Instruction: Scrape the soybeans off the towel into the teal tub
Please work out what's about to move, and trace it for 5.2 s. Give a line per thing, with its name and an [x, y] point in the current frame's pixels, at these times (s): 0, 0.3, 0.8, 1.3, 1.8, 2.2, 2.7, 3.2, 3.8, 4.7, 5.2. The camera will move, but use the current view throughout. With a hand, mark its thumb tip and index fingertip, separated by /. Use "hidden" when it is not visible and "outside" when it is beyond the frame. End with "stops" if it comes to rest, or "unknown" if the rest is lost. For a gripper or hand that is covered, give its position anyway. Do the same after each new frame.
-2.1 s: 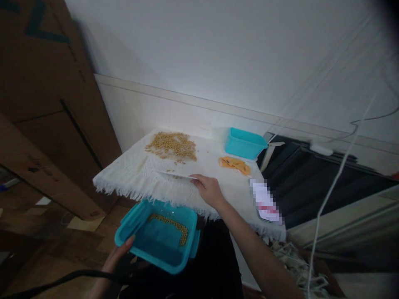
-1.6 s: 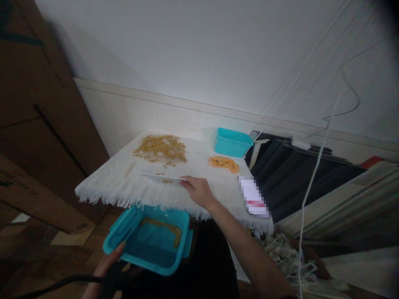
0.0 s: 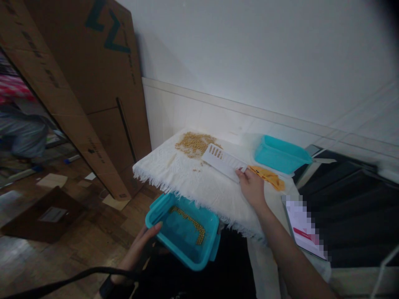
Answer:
white slotted plastic scraper: [224, 163] [223, 164] [223, 165] [222, 167] [215, 170] [216, 168] [211, 171] [212, 176] [208, 178] [208, 181] [208, 183]
right hand: [237, 169]/[235, 176] [235, 170]/[235, 177] [235, 170]/[236, 178] [233, 172]/[234, 179] [228, 176]/[225, 181] [229, 175]/[227, 180] [226, 177]/[225, 183] [226, 182]/[225, 187] [224, 185]/[219, 188] [224, 186]/[219, 189] [224, 186]/[221, 194]

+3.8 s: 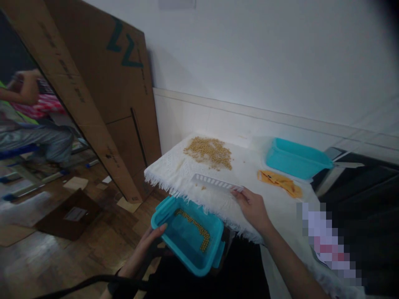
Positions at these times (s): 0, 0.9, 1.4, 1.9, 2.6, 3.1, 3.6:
teal tub with latches: [189, 235] [192, 232] hidden hidden [189, 227] [190, 229] [191, 230]
white slotted plastic scraper: [216, 184] [216, 186] [216, 188] [216, 192] [218, 201] [239, 166] [240, 167]
right hand: [233, 191]/[228, 194] [233, 192]/[228, 195] [233, 192]/[230, 200] [232, 195]/[233, 206] [238, 200]/[233, 205] [252, 170]/[256, 179] [253, 171]/[256, 180]

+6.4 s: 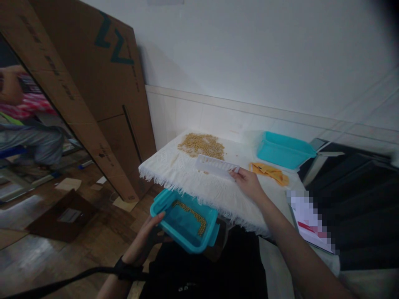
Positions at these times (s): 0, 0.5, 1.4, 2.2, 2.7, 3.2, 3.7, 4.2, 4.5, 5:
white slotted plastic scraper: [217, 167] [217, 176] [213, 188] [229, 163] [223, 157] [225, 158] [226, 157] [222, 160] [222, 160] [219, 161]
right hand: [230, 172]/[228, 176] [232, 184]/[229, 188] [230, 197]/[223, 197] [241, 170]/[240, 174] [235, 162]/[236, 169] [237, 163]/[239, 170] [236, 162]/[239, 170] [234, 163]/[238, 171] [234, 164]/[236, 171] [230, 167]/[231, 173]

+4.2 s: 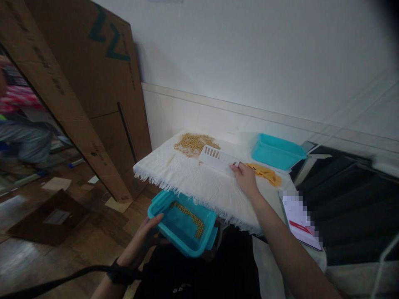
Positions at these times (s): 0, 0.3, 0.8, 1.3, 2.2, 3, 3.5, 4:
teal tub with latches: [183, 223] [183, 222] [182, 222] [181, 220] [181, 220] [182, 221] [186, 231] [182, 227]
white slotted plastic scraper: [219, 160] [218, 161] [215, 161] [212, 164] [207, 182] [210, 198] [235, 153] [239, 157]
left hand: [164, 210]/[169, 206] [163, 212]/[169, 207] [162, 211]/[166, 204] [161, 210]/[164, 205] [161, 209]/[165, 205] [160, 211]/[165, 205] [169, 223]/[168, 208] [164, 217]/[165, 210]
right hand: [230, 164]/[234, 172] [230, 165]/[232, 171] [227, 168]/[227, 174] [224, 171]/[223, 176] [224, 190]/[216, 188] [227, 202]/[219, 202] [245, 158]/[243, 164] [251, 165]/[249, 168]

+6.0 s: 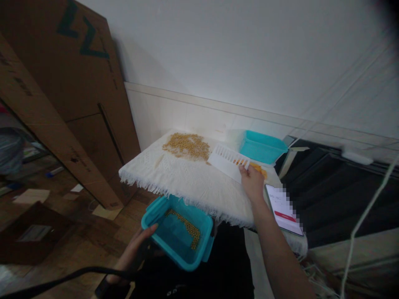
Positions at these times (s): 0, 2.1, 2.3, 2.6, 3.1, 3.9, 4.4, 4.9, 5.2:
white slotted plastic scraper: [229, 163] [225, 164] [225, 164] [224, 165] [223, 165] [220, 167] [219, 166] [215, 166] [213, 165]
right hand: [241, 165]/[240, 173] [237, 166]/[235, 172] [237, 166]/[236, 171] [236, 166]/[235, 171] [236, 167]/[234, 170] [234, 168]/[233, 170] [232, 167]/[230, 169] [227, 169]/[228, 175] [226, 170]/[228, 177]

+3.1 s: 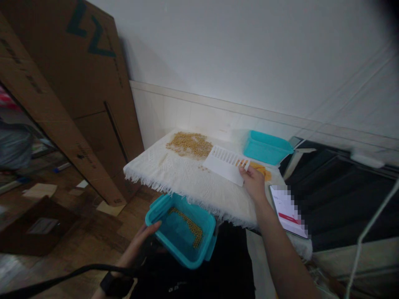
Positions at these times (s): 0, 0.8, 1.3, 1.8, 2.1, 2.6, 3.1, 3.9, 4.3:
teal tub with latches: [181, 229] [181, 230] [181, 230] [180, 228] [178, 226] [177, 225] [177, 224] [173, 220] [171, 219]
white slotted plastic scraper: [226, 164] [224, 166] [222, 165] [219, 166] [217, 165] [212, 167] [210, 175] [214, 181] [199, 182]
left hand: [161, 219]/[165, 211] [161, 220]/[164, 209] [160, 219]/[166, 212] [159, 219]/[164, 211] [157, 216]/[163, 211] [156, 215]/[158, 209] [156, 214]/[160, 208] [153, 211]/[157, 205] [151, 210]/[155, 204]
right hand: [240, 167]/[237, 170] [239, 168]/[236, 170] [236, 167]/[234, 169] [231, 169]/[232, 175] [230, 169]/[231, 177] [223, 170]/[226, 178] [223, 178]/[222, 182] [221, 197]/[218, 201] [210, 197]/[207, 198]

